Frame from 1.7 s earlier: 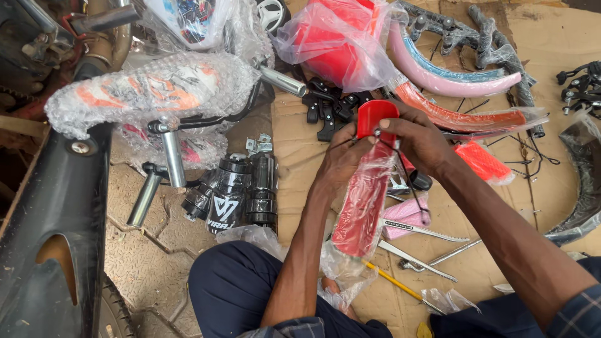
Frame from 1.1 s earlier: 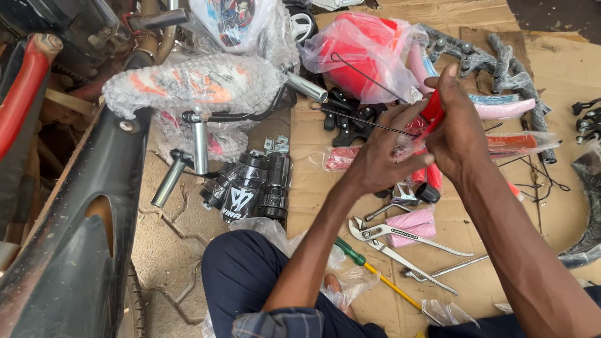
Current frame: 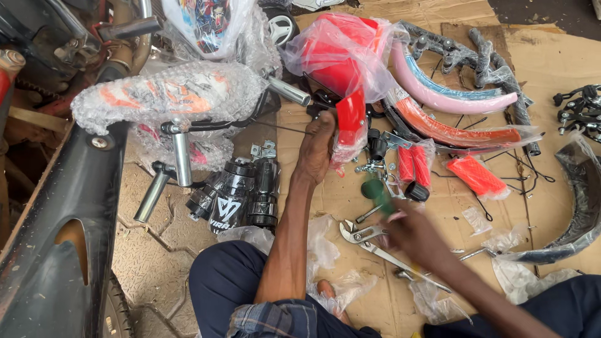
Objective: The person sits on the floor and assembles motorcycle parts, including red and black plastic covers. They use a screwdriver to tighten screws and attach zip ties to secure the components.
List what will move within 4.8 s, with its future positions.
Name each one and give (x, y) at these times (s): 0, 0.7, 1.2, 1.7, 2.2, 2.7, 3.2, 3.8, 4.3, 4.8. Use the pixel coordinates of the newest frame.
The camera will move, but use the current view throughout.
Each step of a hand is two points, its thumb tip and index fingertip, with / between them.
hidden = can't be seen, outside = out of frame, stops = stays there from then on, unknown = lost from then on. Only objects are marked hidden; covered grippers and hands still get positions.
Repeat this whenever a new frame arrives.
red plastic mudguard with wire stay: (350, 127) (342, 125) (327, 122) (323, 122) (327, 124) (328, 124) (326, 134) (328, 134) (330, 139) (337, 143)
yellow screwdriver with green handle: (399, 223) (484, 181) (415, 198) (412, 183) (411, 183) (408, 183) (414, 195) (400, 197) (417, 211) (408, 211)
left hand: (325, 124)/(345, 122) (337, 123)/(349, 108) (328, 128)/(333, 109) (333, 135)/(333, 112) (339, 137)/(336, 112) (340, 137)/(339, 117) (319, 120)/(338, 125) (332, 134)/(340, 128) (332, 128)/(343, 135) (334, 127)/(348, 135)
right hand: (383, 226)/(381, 212) (468, 209)/(453, 192) (432, 223)/(422, 200) (442, 224)/(438, 192) (442, 228)/(440, 196) (442, 233)/(434, 195) (444, 240)/(449, 220) (441, 248)/(437, 214) (458, 237)/(444, 236) (439, 257)/(438, 228)

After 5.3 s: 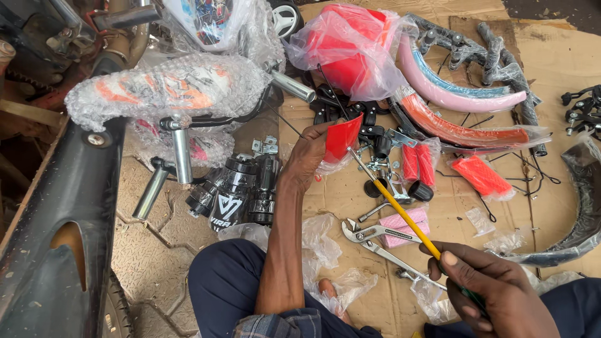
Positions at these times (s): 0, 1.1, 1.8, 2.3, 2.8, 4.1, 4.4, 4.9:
red plastic mudguard with wire stay: (340, 143) (341, 141) (338, 131) (346, 141) (347, 142) (557, 71) (557, 66) (556, 57)
yellow screwdriver with green handle: (418, 231) (415, 220) (422, 206) (428, 215) (424, 221) (402, 236) stops
left hand: (341, 127)/(353, 134) (333, 117)/(351, 137) (349, 147)/(348, 139) (340, 118)/(355, 142) (343, 119)/(356, 143) (375, 97)/(381, 88) (383, 98)/(379, 93) (372, 108)/(367, 104)
right hand: (451, 257)/(440, 268) (430, 261)/(432, 234) (440, 249)/(444, 220) (451, 257)/(454, 233) (456, 259)/(451, 249) (574, 134)/(571, 128) (541, 105)/(540, 98) (511, 105)/(507, 96)

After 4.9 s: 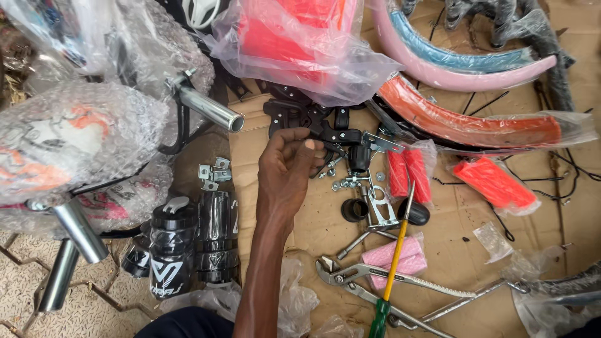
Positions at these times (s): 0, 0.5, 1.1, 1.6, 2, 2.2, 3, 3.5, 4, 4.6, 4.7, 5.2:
yellow screwdriver with green handle: (394, 265) (394, 265) (394, 265) (394, 265) (380, 268) (372, 280) outside outside (365, 292) outside (462, 291) (303, 130)
black mudguard in plastic wrap: (408, 131) (397, 140) (418, 160) (277, 150) (261, 154) (257, 165) (340, 181) (306, 181) (248, 180) (279, 214) (274, 209) (293, 200)
left hand: (312, 142)/(309, 133) (306, 157)/(308, 153) (288, 176)/(326, 172) (246, 227)/(265, 191) (220, 194)/(248, 161) (206, 194)/(234, 157) (209, 198)/(192, 176) (319, 271)/(329, 229) (125, 241)/(214, 182) (192, 253)/(225, 200) (188, 244)/(228, 208) (220, 221)/(242, 188)
right hand: (498, 98)/(492, 87) (448, 164)/(442, 155) (485, 207)/(464, 206) (333, 265)/(330, 257) outside outside/(341, 314) (465, 153)/(457, 161) (305, 196)/(301, 175) outside/(341, 319) outside outside outside

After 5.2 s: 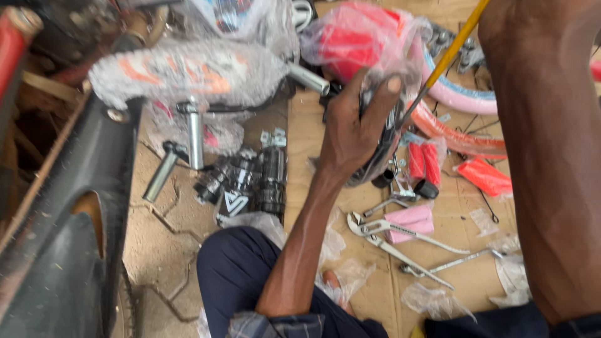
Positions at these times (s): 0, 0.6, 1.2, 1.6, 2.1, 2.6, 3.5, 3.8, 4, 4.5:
yellow screwdriver with green handle: (465, 33) (463, 30) (452, 32) (439, 50) (485, 48) (524, 114) (507, 163) (505, 186) (495, 194) (513, 121)
black mudguard in plastic wrap: (380, 131) (387, 131) (389, 129) (389, 125) (391, 123) (397, 119) (387, 114) (386, 110) (384, 110) (368, 92)
left hand: (394, 84)/(395, 79) (400, 83)/(406, 83) (407, 86)/(412, 89) (405, 75)/(406, 76) (411, 75)/(412, 82) (411, 70)/(413, 77) (397, 52)/(400, 59) (393, 49)/(394, 52) (387, 51)/(393, 58) (381, 107)/(385, 89)
right hand: outside outside outside outside outside outside outside/(586, 199) outside/(599, 235) outside (571, 122)/(560, 90)

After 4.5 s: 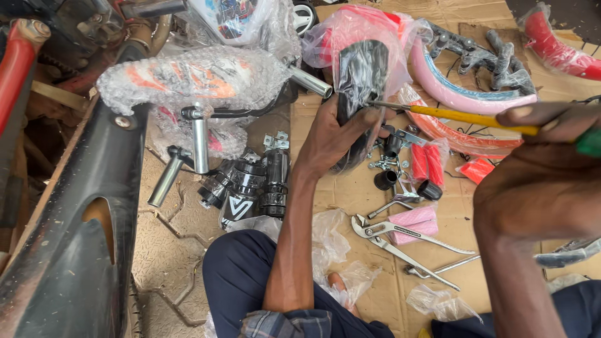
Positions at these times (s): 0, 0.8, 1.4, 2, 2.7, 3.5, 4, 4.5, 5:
yellow screwdriver with green handle: (488, 121) (399, 261) stops
black mudguard in plastic wrap: (359, 99) (338, 88) (335, 91) (341, 134) (399, 119) (372, 97) (380, 102) (349, 109) (352, 105)
left hand: (371, 113)/(374, 96) (368, 111)/(368, 101) (368, 121)/(369, 117) (308, 99)/(327, 91) (414, 167)/(407, 138) (399, 143)/(338, 86) (405, 151)/(391, 124) (366, 100)/(364, 86) (379, 111)/(317, 67)
right hand: (546, 123)/(535, 93) (383, 220)/(380, 211) (359, 156)/(366, 154) (425, 138)/(414, 132) (416, 30)/(418, 32) (365, 122)/(386, 119) (390, 91)/(396, 96) (360, 131)/(372, 115) (422, 129)/(422, 124)

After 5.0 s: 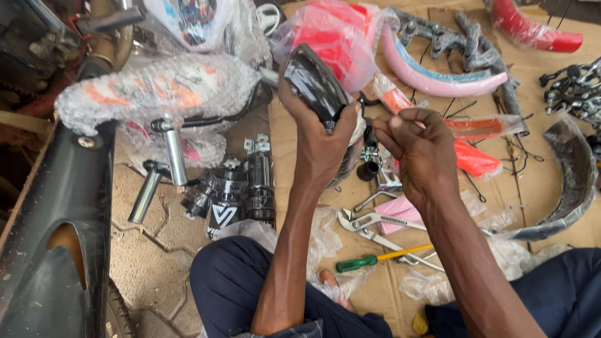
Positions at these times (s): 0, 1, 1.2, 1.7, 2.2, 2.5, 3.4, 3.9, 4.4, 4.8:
black mudguard in plastic wrap: (324, 103) (323, 72) (326, 70) (323, 72) (329, 75) (331, 75) (339, 80) (351, 87) (359, 92) (350, 78)
small silver screw: hidden (358, 88) (361, 88) (362, 87) (369, 92) (370, 95) (373, 103) (369, 74) hidden hidden
left hand: (351, 108)/(285, 68) (352, 93)/(353, 83) (354, 92)/(356, 80) (353, 94)/(354, 81) (357, 99)/(359, 86) (360, 100)/(361, 88) (363, 105)/(367, 92) (370, 111)/(335, 84) (374, 117)/(338, 69) (350, 106)/(345, 69)
right hand: (397, 121)/(397, 116) (368, 92)/(365, 89) (370, 89)/(367, 87) (368, 87)/(367, 89) (375, 96)/(376, 89) (378, 100)/(378, 91) (385, 103)/(379, 103) (379, 77)/(374, 73) (378, 86)/(373, 74) (361, 77)/(366, 81)

